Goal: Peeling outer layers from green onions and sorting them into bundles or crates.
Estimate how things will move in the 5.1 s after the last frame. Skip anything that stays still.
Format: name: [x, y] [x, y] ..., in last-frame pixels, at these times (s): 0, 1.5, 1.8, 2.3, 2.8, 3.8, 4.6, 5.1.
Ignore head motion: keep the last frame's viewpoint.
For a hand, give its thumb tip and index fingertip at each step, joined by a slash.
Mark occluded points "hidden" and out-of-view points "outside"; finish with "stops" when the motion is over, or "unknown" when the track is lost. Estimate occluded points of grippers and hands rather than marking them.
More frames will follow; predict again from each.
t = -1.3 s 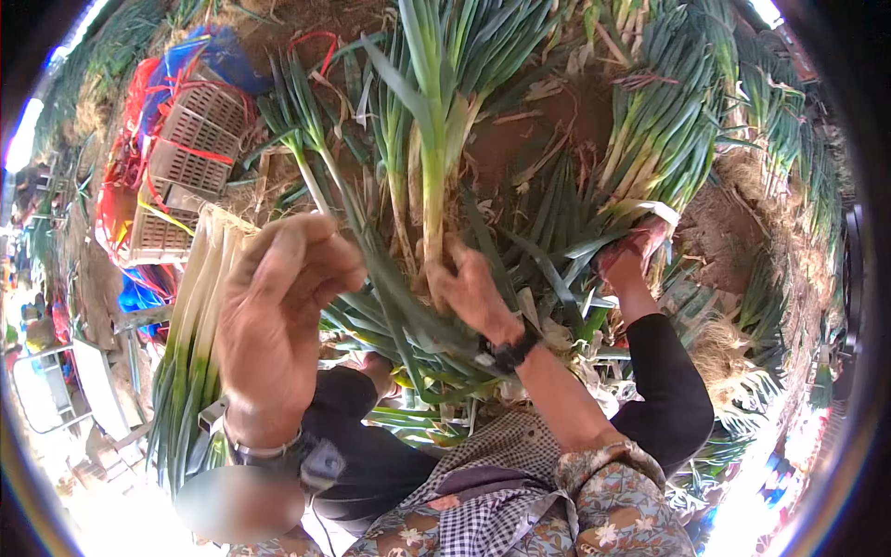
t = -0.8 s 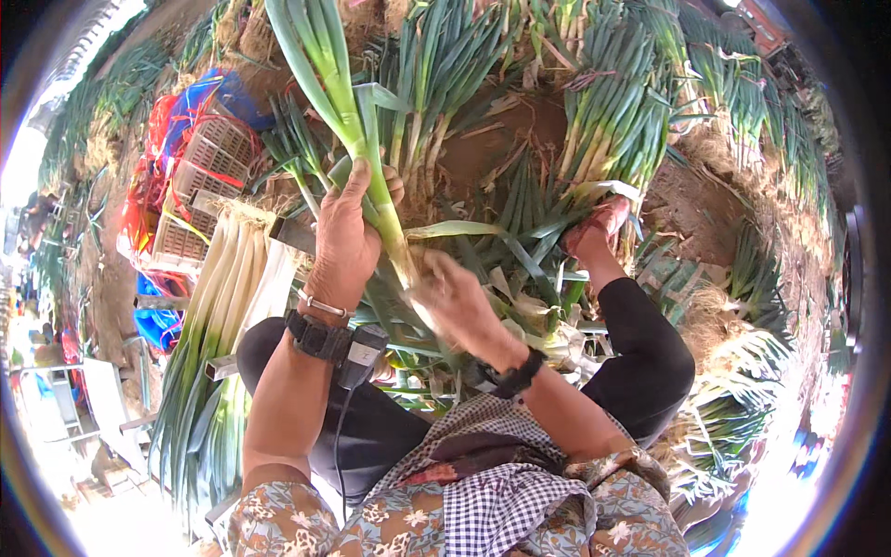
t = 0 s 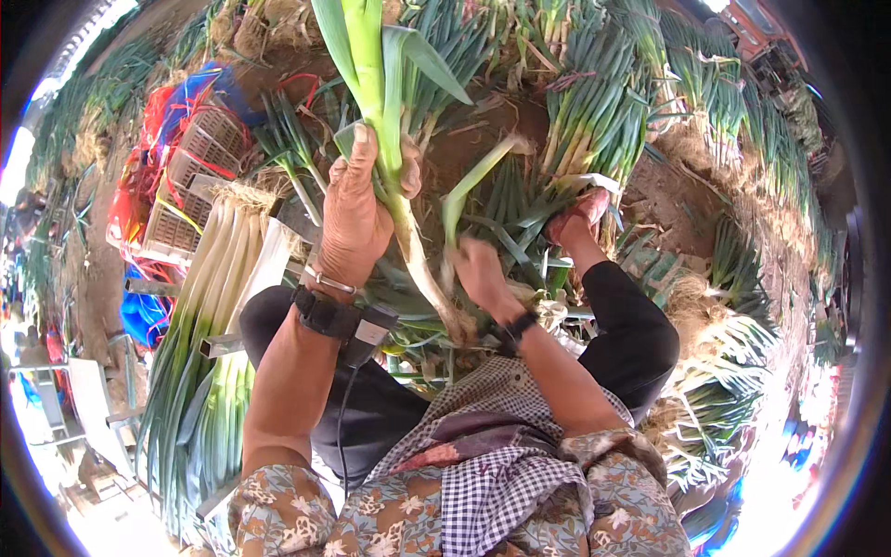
large green onion: [390, 174] [435, 129] [422, 153] [489, 137] [450, 141] [496, 134] [384, 159] [386, 181]
left hand: [365, 133]/[400, 115] [479, 243]/[477, 250] [371, 115]/[421, 111] [480, 185]/[492, 145] [452, 148]/[461, 169] [504, 230]/[509, 227] [350, 100]/[394, 87] [323, 96]/[411, 94]
right hand: [452, 260]/[457, 264] [455, 310]/[457, 315] [428, 313]/[439, 315] [507, 317]/[492, 340] [488, 323]/[477, 348] [551, 316]/[521, 352] [490, 239]/[469, 243] [438, 257]/[434, 215]

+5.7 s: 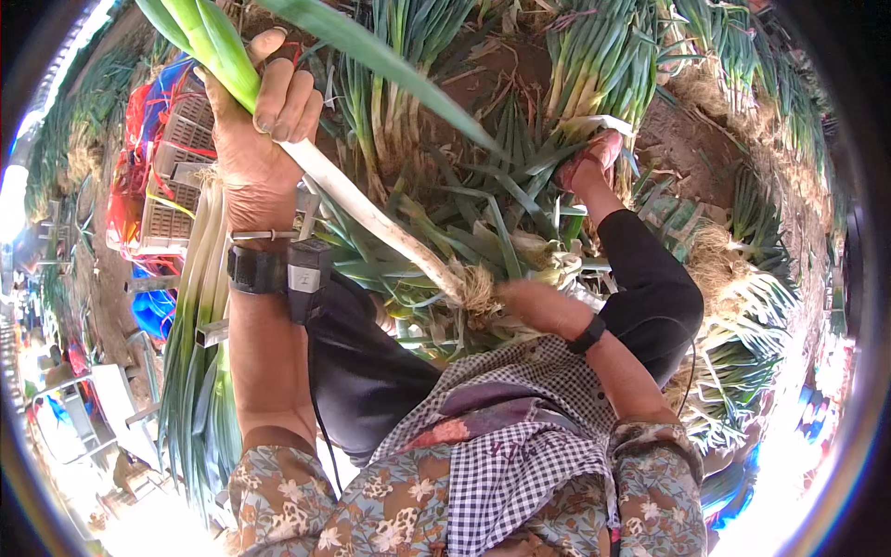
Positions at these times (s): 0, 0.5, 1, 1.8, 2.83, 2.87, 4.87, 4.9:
large green onion: [278, 128] [317, 140] [318, 138] [387, 147] [427, 183] [429, 184] [375, 161] [374, 163]
left hand: [205, 68]/[280, 38] [209, 95]/[322, 52] [222, 99]/[322, 55] [318, 68]/[356, 42] [410, 105]/[420, 111] [408, 103]/[422, 110] [367, 81]/[359, 82] [363, 76]/[355, 76]
right hand: [506, 300]/[495, 292] [411, 243]/[409, 221] [402, 240]/[409, 226] [417, 197]/[389, 193] [431, 180]/[410, 173] [428, 200]/[411, 194] [426, 282]/[416, 252] [425, 283]/[417, 253]

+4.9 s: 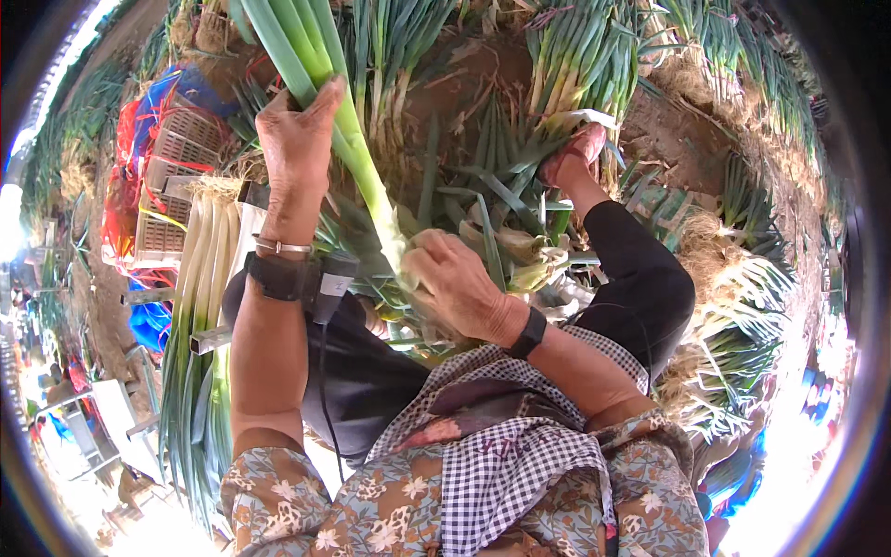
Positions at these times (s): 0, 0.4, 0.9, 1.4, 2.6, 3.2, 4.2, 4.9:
large green onion: [359, 164] [347, 162] [347, 150] [351, 150] [288, 159] [273, 148] [280, 142] [270, 153]
left hand: [345, 81]/[339, 81] [305, 80]/[305, 81] [287, 76]/[283, 72] [278, 80]/[298, 77] [176, 115]/[208, 91] [197, 105]/[266, 49] [191, 114]/[292, 61] [203, 94]/[277, 52]
right hand: [414, 281]/[404, 252] [436, 292]/[425, 278] [432, 229]/[425, 218] [428, 203]/[425, 212] [425, 245]/[435, 231] [376, 244]/[385, 229] [381, 237]/[374, 226] [438, 235]/[428, 215]

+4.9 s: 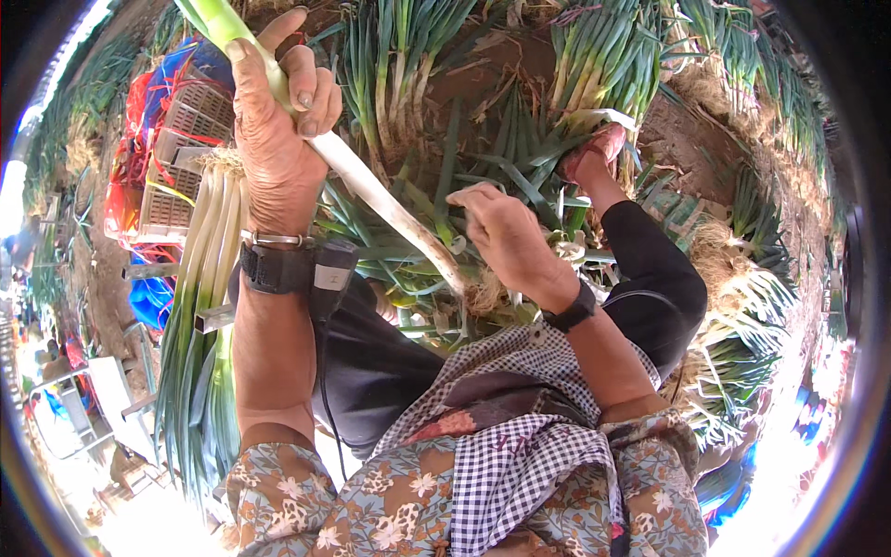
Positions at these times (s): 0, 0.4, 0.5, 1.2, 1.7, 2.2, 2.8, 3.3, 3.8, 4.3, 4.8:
large green onion: [303, 118] [309, 114] [304, 115] [273, 112] [304, 121] [313, 110] [298, 119] [291, 117] [312, 122] [324, 113] [330, 118]
left hand: [238, 47]/[319, 14] [236, 56]/[306, 23] [227, 63]/[300, 25] [183, 71]/[277, 24] [220, 59]/[292, 23] [225, 56]/[282, 32] [225, 61]/[268, 41] [251, 61]/[254, 56] [298, 64]/[278, 56] [303, 63]/[288, 46] [305, 63]/[288, 45]
right hand: [465, 221]/[456, 200] [426, 226]/[426, 217] [424, 222]/[426, 214] [507, 258]/[505, 247] [427, 234]/[441, 213] [420, 250]/[430, 226] [418, 273]/[428, 262] [424, 265]/[435, 253] [404, 249]/[418, 231] [408, 256]/[427, 237] [410, 267]/[419, 252]

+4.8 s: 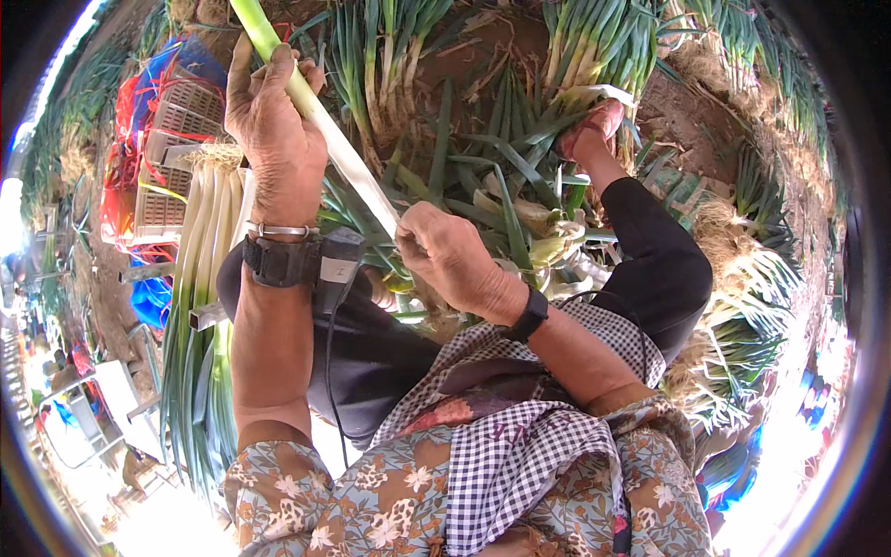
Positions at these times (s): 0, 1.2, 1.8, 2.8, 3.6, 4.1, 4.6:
large green onion: [309, 104] [264, 112] [263, 121] [257, 123] [275, 122] [263, 122] [271, 119]
left hand: [280, 52]/[263, 35] [201, 61]/[215, 48] [202, 72]/[207, 70] [187, 79]/[198, 82] [194, 80]/[208, 78] [141, 104]/[200, 77] [147, 94]/[205, 72]
right hand: [401, 251]/[409, 237] [451, 269]/[444, 259] [424, 216]/[433, 187] [527, 207]/[527, 194] [461, 186]/[469, 180] [513, 192]/[508, 197] [467, 220]/[468, 203]

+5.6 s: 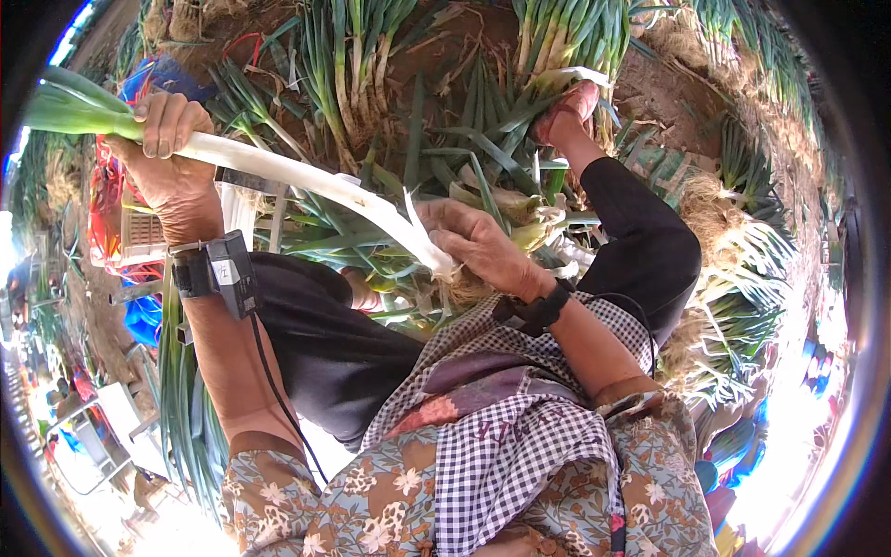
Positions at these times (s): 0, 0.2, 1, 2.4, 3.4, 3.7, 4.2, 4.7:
large green onion: [216, 149] [215, 151] [176, 166] [202, 156] [233, 154] [240, 153] [276, 150] [277, 156]
left hand: [95, 147]/[137, 126] [102, 135]/[143, 123] [84, 182]/[115, 173] [78, 166]/[128, 121] [135, 103]/[180, 102] [136, 102]/[183, 98] [181, 79]/[228, 67] [165, 83]/[224, 73]
right hand: [436, 230]/[424, 217] [448, 231]/[430, 214] [556, 254]/[557, 245] [490, 210]/[490, 191] [625, 78]/[613, 122] [440, 195]/[433, 172] [406, 201]/[402, 217] [406, 252]/[400, 223]

